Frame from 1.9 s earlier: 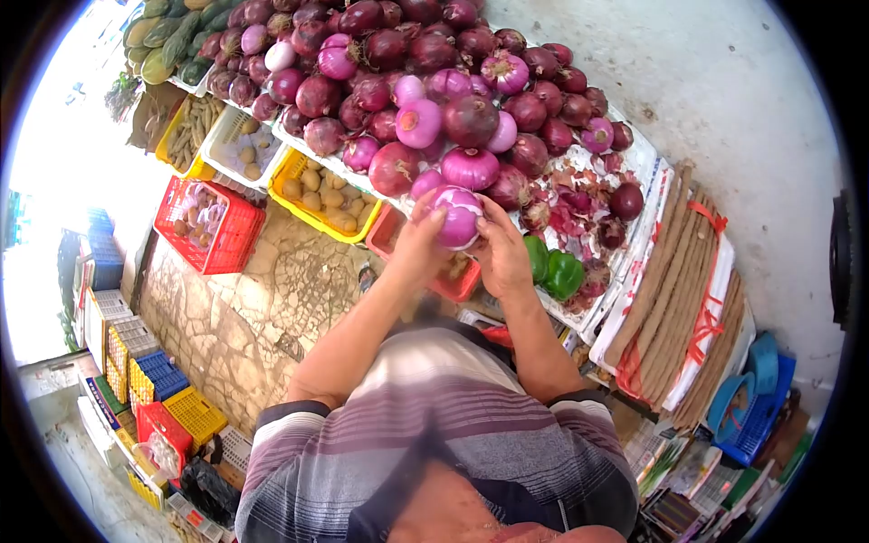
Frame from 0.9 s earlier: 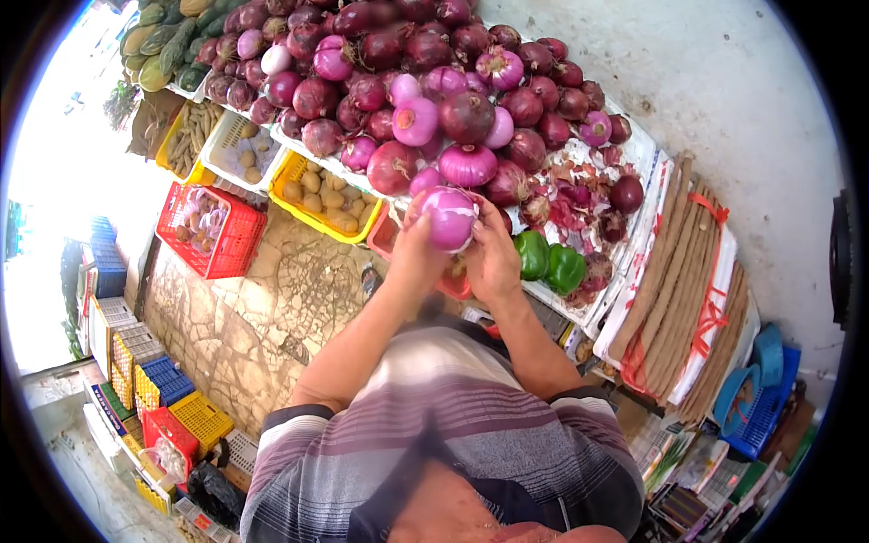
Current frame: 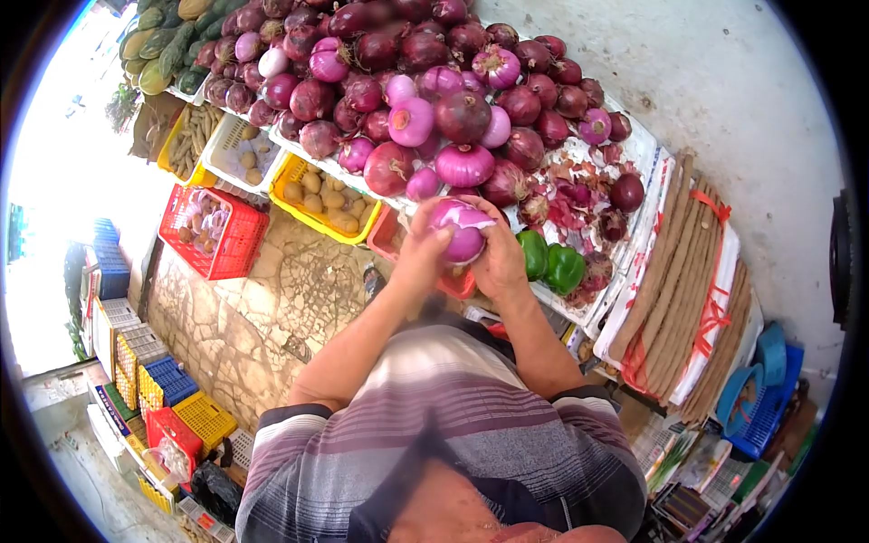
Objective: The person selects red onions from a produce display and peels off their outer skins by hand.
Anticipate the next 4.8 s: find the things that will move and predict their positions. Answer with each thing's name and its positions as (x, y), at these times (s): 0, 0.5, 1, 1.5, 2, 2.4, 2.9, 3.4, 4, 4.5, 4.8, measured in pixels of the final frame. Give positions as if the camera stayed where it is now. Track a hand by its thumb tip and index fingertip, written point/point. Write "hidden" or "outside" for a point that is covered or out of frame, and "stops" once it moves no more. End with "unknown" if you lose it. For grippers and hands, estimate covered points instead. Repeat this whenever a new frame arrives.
peeled purple-red onion: (458, 231) (462, 239) (458, 239) (458, 241) (462, 240) (463, 241) (463, 248) (471, 250) (468, 214) stops
left hand: (447, 233)/(443, 200) (459, 237)/(457, 207) (461, 240)/(453, 206) (467, 250)/(461, 212) (471, 244)/(468, 208) (476, 252)/(471, 211) (461, 231)/(467, 215) (471, 227)/(478, 216) (445, 194)/(457, 177) (456, 214)/(450, 179) (457, 219)/(450, 183)
right hand: (478, 227)/(463, 200) (477, 229)/(463, 208) (471, 225)/(462, 207) (479, 223)/(466, 208) (479, 239)/(469, 208) (477, 231)/(469, 208) (469, 224)/(462, 204) (482, 203)/(468, 204) (503, 214)/(494, 200) (486, 219)/(483, 190) (490, 221)/(483, 192)

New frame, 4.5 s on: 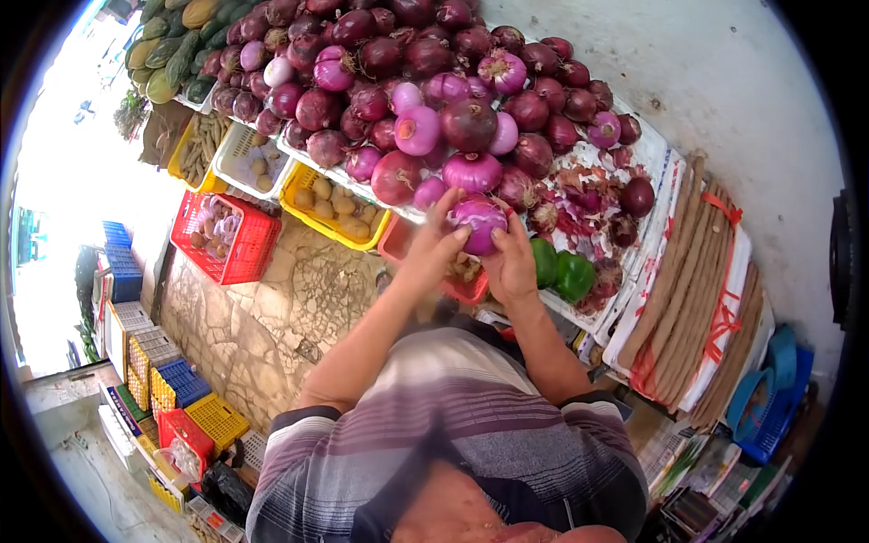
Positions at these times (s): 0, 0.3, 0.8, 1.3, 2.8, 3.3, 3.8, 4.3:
peeled purple-red onion: (478, 225) (477, 225) (472, 227) (463, 236) (456, 230) (461, 235) (469, 249) (500, 251)
left hand: (462, 227)/(456, 190) (463, 231)/(456, 193) (460, 229)/(457, 194) (453, 236)/(455, 203) (453, 227)/(452, 198) (462, 228)/(458, 203) (468, 221)/(471, 211) (507, 229)/(503, 222)
right hand: (493, 231)/(489, 200) (497, 232)/(490, 203) (482, 240)/(489, 206) (465, 256)/(478, 211) (472, 237)/(470, 203) (480, 228)/(471, 204) (481, 224)/(476, 216) (528, 216)/(519, 217)

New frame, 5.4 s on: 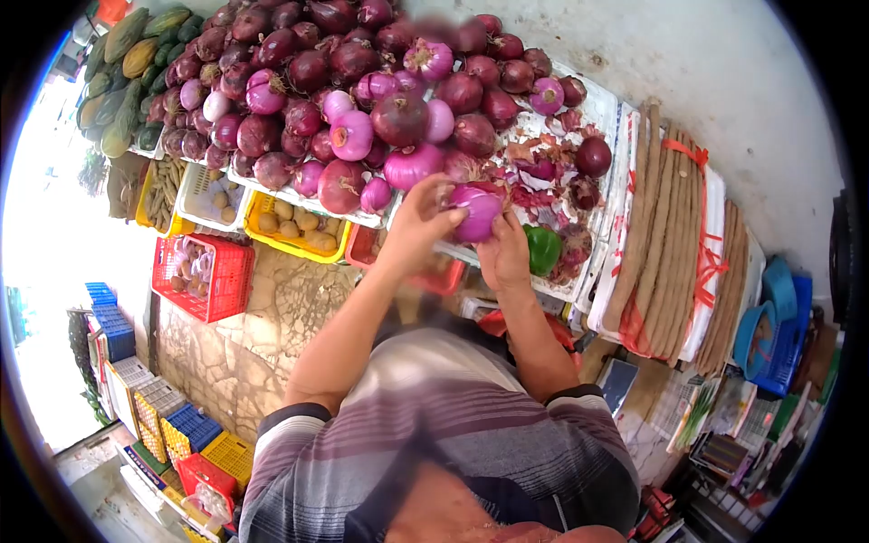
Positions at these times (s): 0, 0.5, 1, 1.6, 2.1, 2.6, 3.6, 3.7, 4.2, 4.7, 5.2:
peeled purple-red onion: (475, 212) (458, 212) (456, 214) (449, 220) (448, 219) (448, 220) (452, 222) (453, 222) (460, 221) (451, 219) (446, 219)
left hand: (463, 210)/(451, 181) (444, 215)/(441, 184) (439, 210)/(440, 188) (436, 213)/(442, 190) (435, 216)/(430, 190) (445, 223)/(433, 192) (430, 209)/(446, 187) (432, 210)/(447, 186) (454, 229)/(449, 179) (442, 228)/(441, 186) (442, 220)/(432, 183)
right hand: (493, 215)/(486, 193) (473, 226)/(473, 192) (458, 233)/(471, 194) (447, 244)/(463, 201) (448, 232)/(460, 196) (466, 222)/(465, 196) (523, 191)/(513, 186) (539, 185)/(530, 179) (470, 228)/(473, 194) (455, 234)/(470, 192) (451, 236)/(462, 191)

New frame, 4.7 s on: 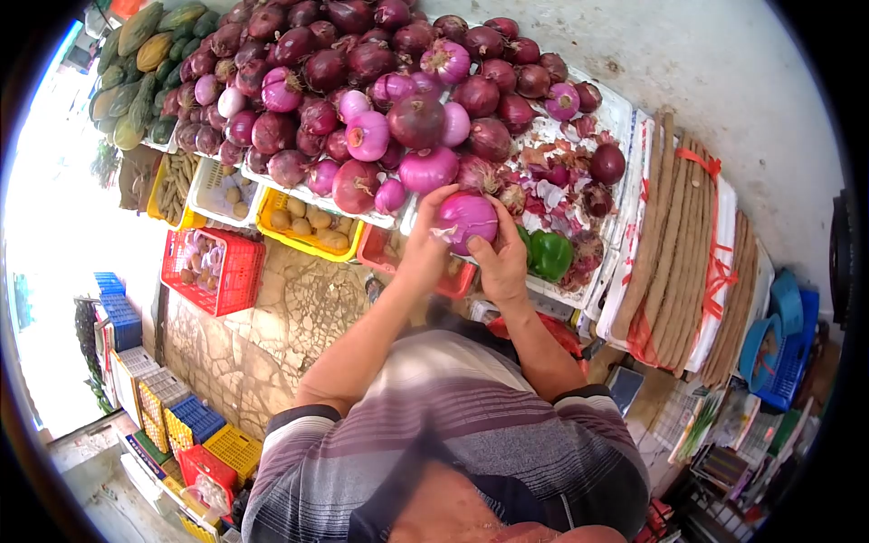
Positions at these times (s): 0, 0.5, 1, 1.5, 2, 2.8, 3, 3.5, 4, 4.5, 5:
right hand: (469, 239)/(485, 197) (465, 240)/(477, 195) (473, 228)/(474, 201) (485, 221)/(481, 204) (539, 197)/(522, 200) (495, 227)/(497, 199) (484, 232)/(497, 203) (466, 247)/(494, 209) (471, 238)/(491, 197) (487, 235)/(493, 202) (493, 235)/(491, 204)

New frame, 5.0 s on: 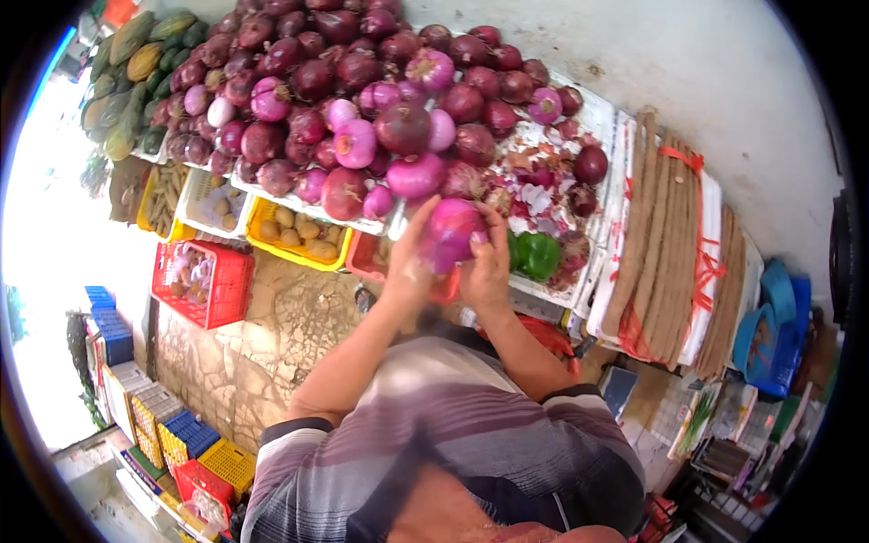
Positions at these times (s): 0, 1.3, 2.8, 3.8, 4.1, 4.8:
peeled purple-red onion: (455, 231) (463, 237) (437, 245) (438, 236) (429, 236) (322, 92)
left hand: (442, 240)/(437, 199) (463, 243)/(450, 207) (418, 219)/(439, 220) (446, 229)/(432, 209) (419, 216)/(430, 202) (311, 71)/(314, 85)
right hand: (480, 235)/(477, 205) (478, 233)/(474, 210) (568, 188)/(571, 184) (474, 235)/(471, 227) (492, 220)/(487, 215) (552, 209)/(549, 207)

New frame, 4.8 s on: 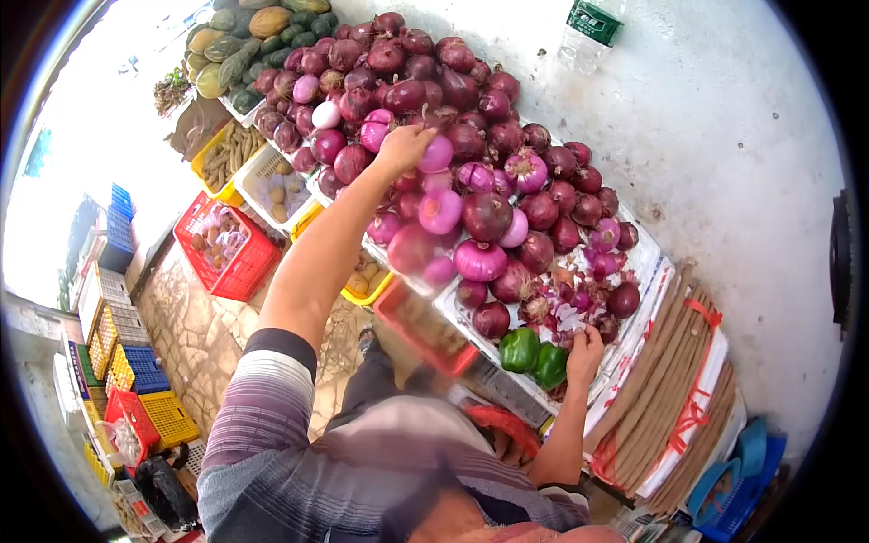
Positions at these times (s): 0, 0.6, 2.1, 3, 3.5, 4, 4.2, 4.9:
peeled purple-red onion: (433, 152) (440, 145) (473, 179) (477, 249) (494, 268) (456, 213) (420, 156) (418, 138)
left hand: (433, 129)/(427, 141) (417, 205)/(421, 204) (480, 202)/(475, 151) (485, 277)/(477, 222) (500, 296)/(498, 240) (460, 237)/(454, 184) (421, 173)/(422, 133) (415, 153)/(403, 126)
right hand: (580, 330)/(577, 327) (598, 324)/(600, 320) (524, 253)/(536, 225) (495, 261)/(500, 235) (522, 262)/(519, 252) (581, 275)/(577, 268) (574, 292)/(584, 281) (462, 154)/(452, 117)

